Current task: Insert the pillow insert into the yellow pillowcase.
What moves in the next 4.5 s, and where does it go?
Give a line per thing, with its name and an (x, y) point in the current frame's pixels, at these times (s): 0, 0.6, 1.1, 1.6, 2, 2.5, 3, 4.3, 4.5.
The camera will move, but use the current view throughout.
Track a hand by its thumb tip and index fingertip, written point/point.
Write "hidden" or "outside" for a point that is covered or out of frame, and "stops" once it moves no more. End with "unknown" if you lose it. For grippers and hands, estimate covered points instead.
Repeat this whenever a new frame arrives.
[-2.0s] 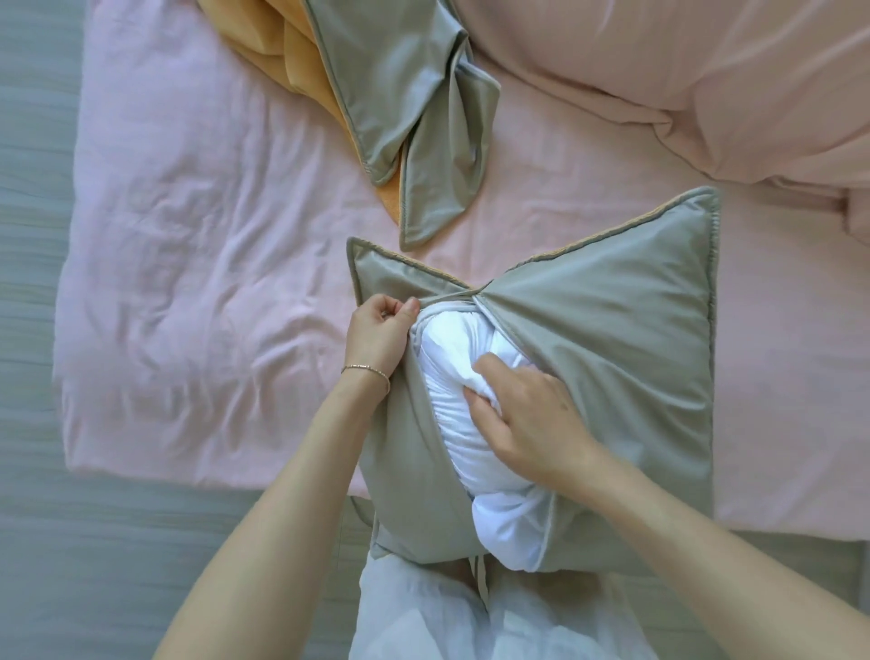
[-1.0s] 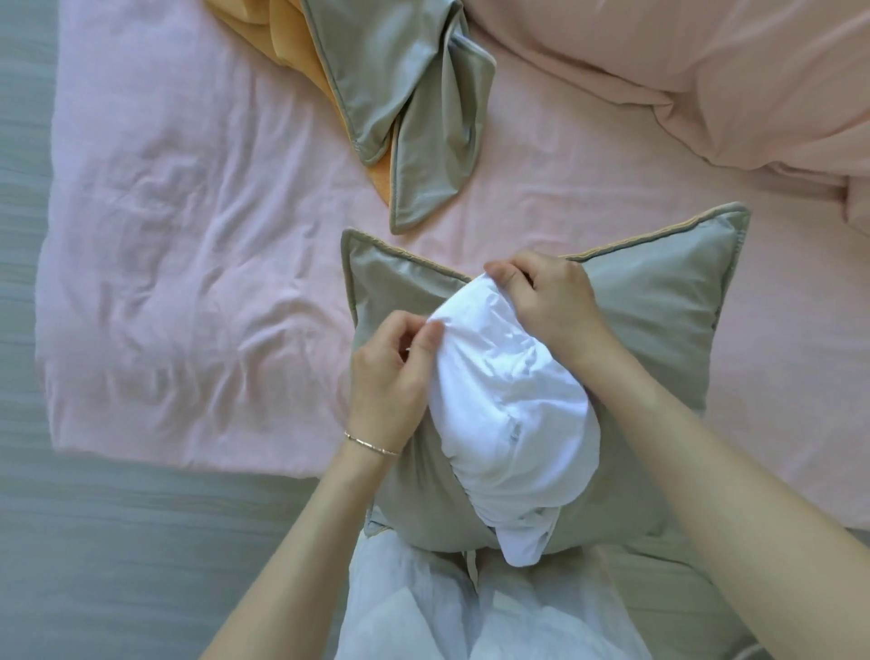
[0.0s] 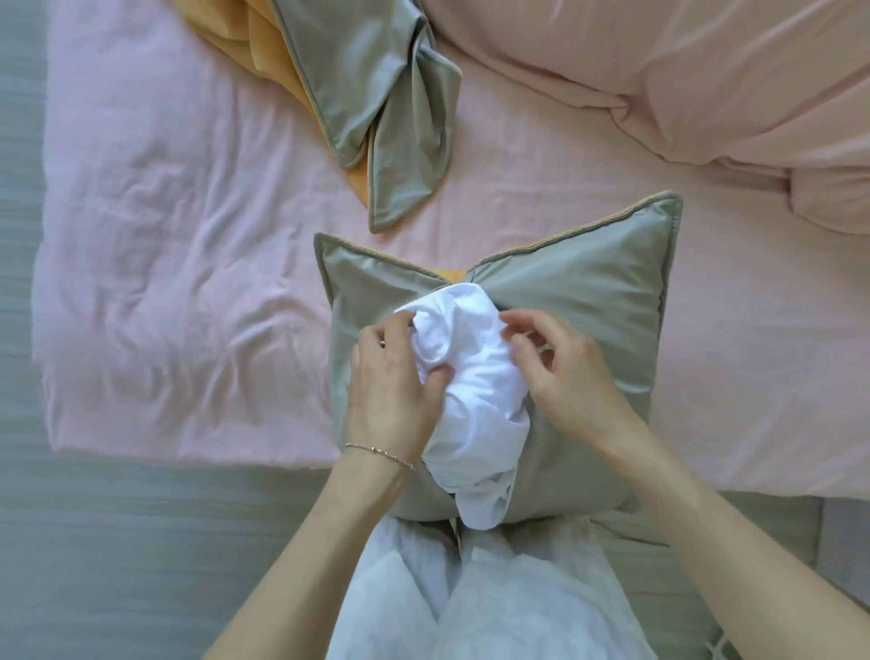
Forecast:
grey-green and yellow pillowcase: (557, 415) (555, 436) (563, 381) (566, 409) (569, 344) (576, 343) (578, 346) (584, 369) (584, 370)
white pillow insert: (472, 395) (461, 421) (441, 397) (460, 411) (461, 410) (503, 388) (466, 403) (478, 424) (471, 426)
left hand: (439, 359)/(412, 312) (426, 381)/(423, 362) (389, 355)/(387, 331) (400, 414)/(404, 417) (406, 376)/(408, 345) (496, 380)/(463, 320) (427, 363)/(439, 332) (431, 347)/(421, 355) (428, 349)/(423, 355)
right hand: (511, 333)/(495, 315) (488, 337)/(510, 356) (448, 420)/(447, 393) (444, 469)/(451, 475) (526, 387)/(502, 370) (547, 371)/(517, 352) (472, 354)/(467, 303) (450, 346)/(464, 307) (456, 378)/(475, 331)

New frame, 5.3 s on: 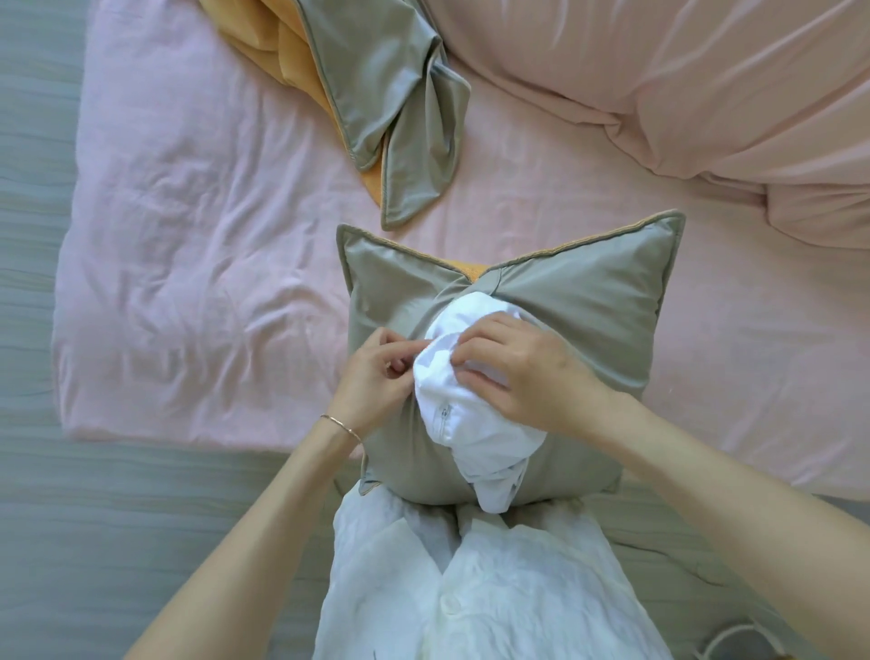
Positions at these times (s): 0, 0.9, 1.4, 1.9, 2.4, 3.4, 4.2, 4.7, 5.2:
grey-green and yellow pillowcase: (564, 327) (590, 327) (576, 432) (585, 296) (596, 348) (589, 354) (449, 233) (468, 251) (454, 220)
white pillow insert: (473, 401) (502, 406) (526, 369) (512, 371) (500, 395) (492, 362) (432, 356) (397, 352) (373, 329)
left hand: (423, 363)/(435, 332) (472, 331)/(470, 336) (518, 338)/(510, 309) (497, 388)/(467, 308) (457, 309)/(460, 305) (466, 287)/(473, 295) (285, 224)/(293, 231) (288, 220)/(300, 214) (279, 206)/(291, 220)
right hand: (456, 362)/(460, 357) (515, 365)/(528, 360) (548, 323)/(560, 298) (519, 379)/(550, 288) (509, 332)/(510, 331) (507, 324)/(503, 299) unknown

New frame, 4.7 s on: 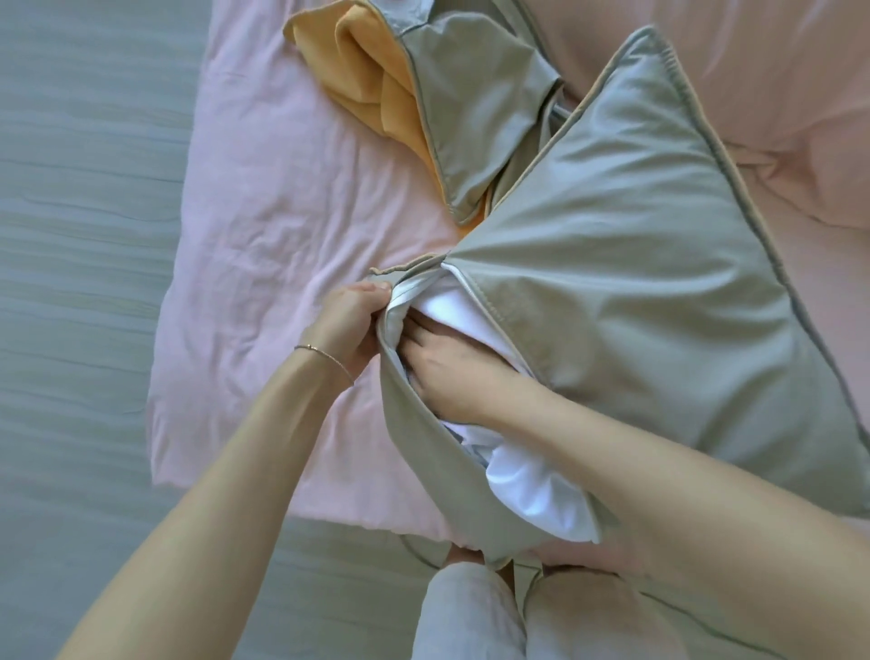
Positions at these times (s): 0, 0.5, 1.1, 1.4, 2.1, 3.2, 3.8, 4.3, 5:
grey-green and yellow pillowcase: (605, 340) (592, 306) (675, 347) (774, 388) (723, 516) (698, 515) (721, 515) (704, 545) (711, 420)
white pillow insert: (510, 456) (483, 429) (604, 350) (702, 383) (684, 429) (677, 409) (694, 413) (733, 425) (719, 373)
left hand: (391, 296)/(407, 294) (383, 282)/(397, 301) (564, 410)/(523, 420) (623, 370)/(586, 391) (673, 387)/(641, 360) (571, 301)/(588, 313) (619, 322)/(627, 336) (601, 331)/(611, 342) (561, 338)/(560, 358)
right hand: (396, 353)/(385, 315) (331, 361)/(330, 304) (579, 457)/(587, 425) (631, 454)/(644, 484) (731, 407)/(695, 377) (653, 412)/(653, 397) (696, 419)/(716, 356) (641, 412)/(632, 375) (588, 398)/(575, 396)

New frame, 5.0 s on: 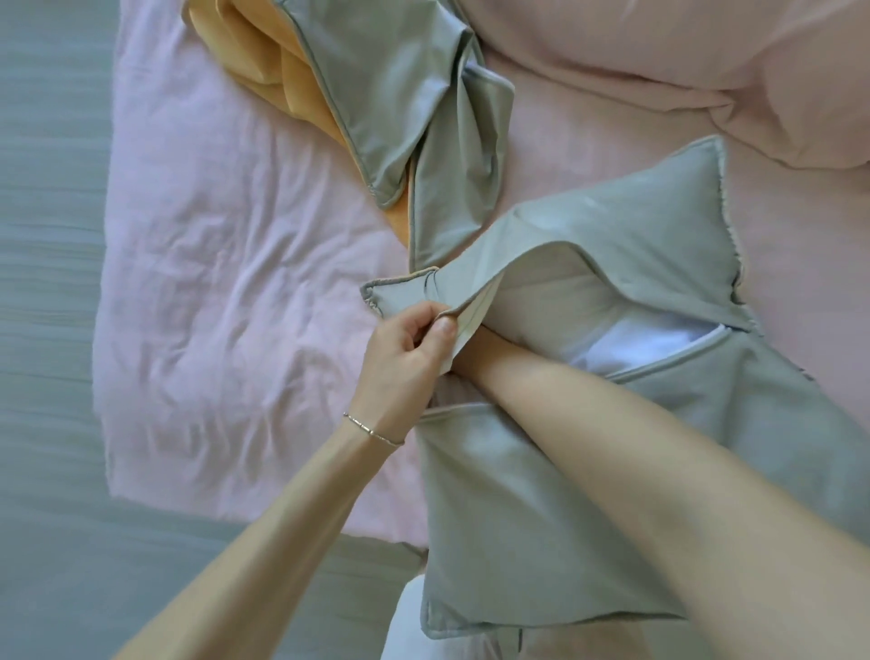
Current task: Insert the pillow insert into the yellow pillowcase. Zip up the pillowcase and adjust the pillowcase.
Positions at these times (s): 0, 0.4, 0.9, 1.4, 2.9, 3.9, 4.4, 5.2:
grey-green and yellow pillowcase: (625, 401) (602, 450) (694, 507) (760, 196) (725, 293) (770, 313) (736, 329) (869, 309)
white pillow insert: (639, 347) (631, 342) (617, 475) (728, 254) (668, 330) (682, 309) (652, 330) (635, 309)
left hand: (450, 320)/(458, 342) (445, 291)/(456, 301) (609, 364)/(578, 367) (643, 347)/(617, 294) outside/(831, 329) outside outside/(852, 331) outside/(813, 293)
right hand: (493, 385)/(492, 383) (488, 340)/(474, 316) (747, 263)/(707, 246) (742, 347)/(729, 290) outside outside outside outside

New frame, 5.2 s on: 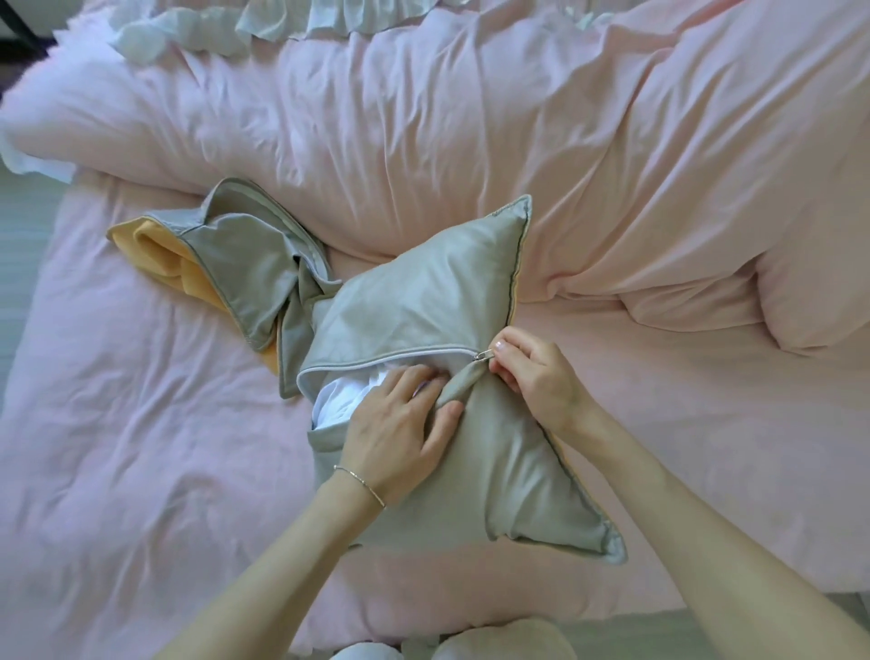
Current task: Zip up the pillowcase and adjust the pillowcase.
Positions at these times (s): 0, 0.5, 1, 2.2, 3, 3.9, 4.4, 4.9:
grey-green and yellow pillowcase: (442, 381) (417, 396) (419, 401) (343, 439) (349, 445) (324, 446) (425, 450) (456, 454)
white pillow insert: (347, 396) (314, 400) (301, 404) (216, 431) (217, 429) (201, 434) hidden hidden
left hand: (458, 395)/(448, 377) (445, 378)/(438, 348) (423, 358)/(409, 371) (336, 362)/(309, 399) (328, 361)/(305, 394) (294, 371)/(291, 404) (309, 387)/(311, 414) (407, 428)/(399, 451)
right hand: (494, 341)/(493, 369) (443, 345)/(456, 366) (450, 354)/(470, 385) (359, 387)/(365, 386) (333, 398)/(374, 383) (335, 403)/(344, 397) (506, 451)/(516, 451) (449, 482)/(455, 469)

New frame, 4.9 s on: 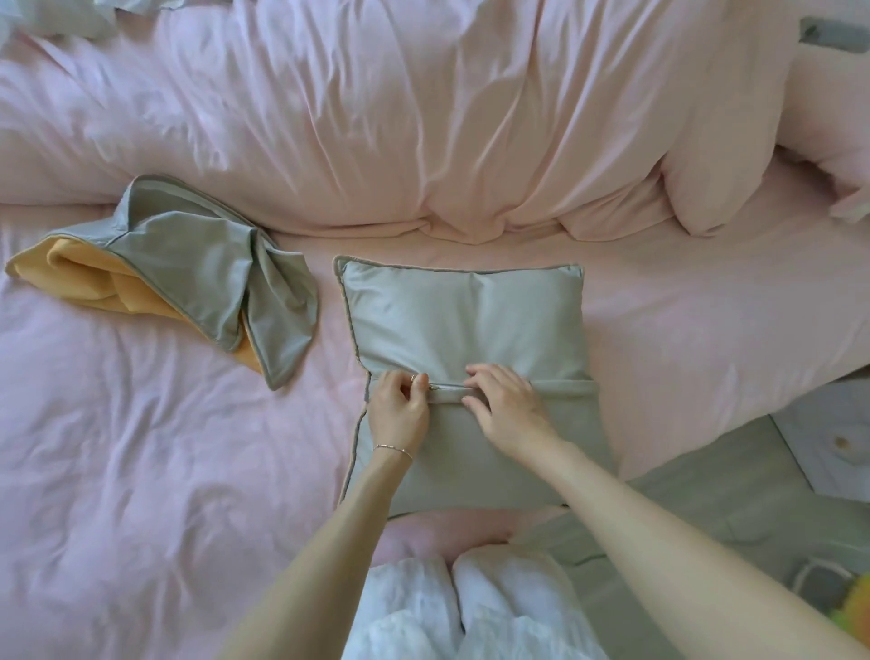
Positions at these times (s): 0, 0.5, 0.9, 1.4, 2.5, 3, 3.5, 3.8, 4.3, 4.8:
grey-green and yellow pillowcase: (469, 381) (472, 389) (423, 364) (419, 356) (409, 353) (442, 322) (435, 321) (425, 305) (413, 276) (433, 317)
left hand: (418, 372)/(420, 392) (379, 387)/(384, 400) (415, 369)/(395, 343) (368, 329)/(354, 321) (379, 331)/(379, 319) (410, 268)/(421, 240) (446, 370)/(436, 338) (430, 338)/(415, 317) (397, 267)/(391, 260) (436, 356)/(396, 337)
right hand: (469, 407)/(469, 397) (514, 376)/(513, 384) (468, 375)/(456, 351) (475, 312)/(489, 281) (488, 300)/(486, 289) (522, 344)/(518, 320) (469, 355)/(464, 324) (446, 325)/(440, 304) (422, 255)/(423, 253) (455, 315)/(457, 302)

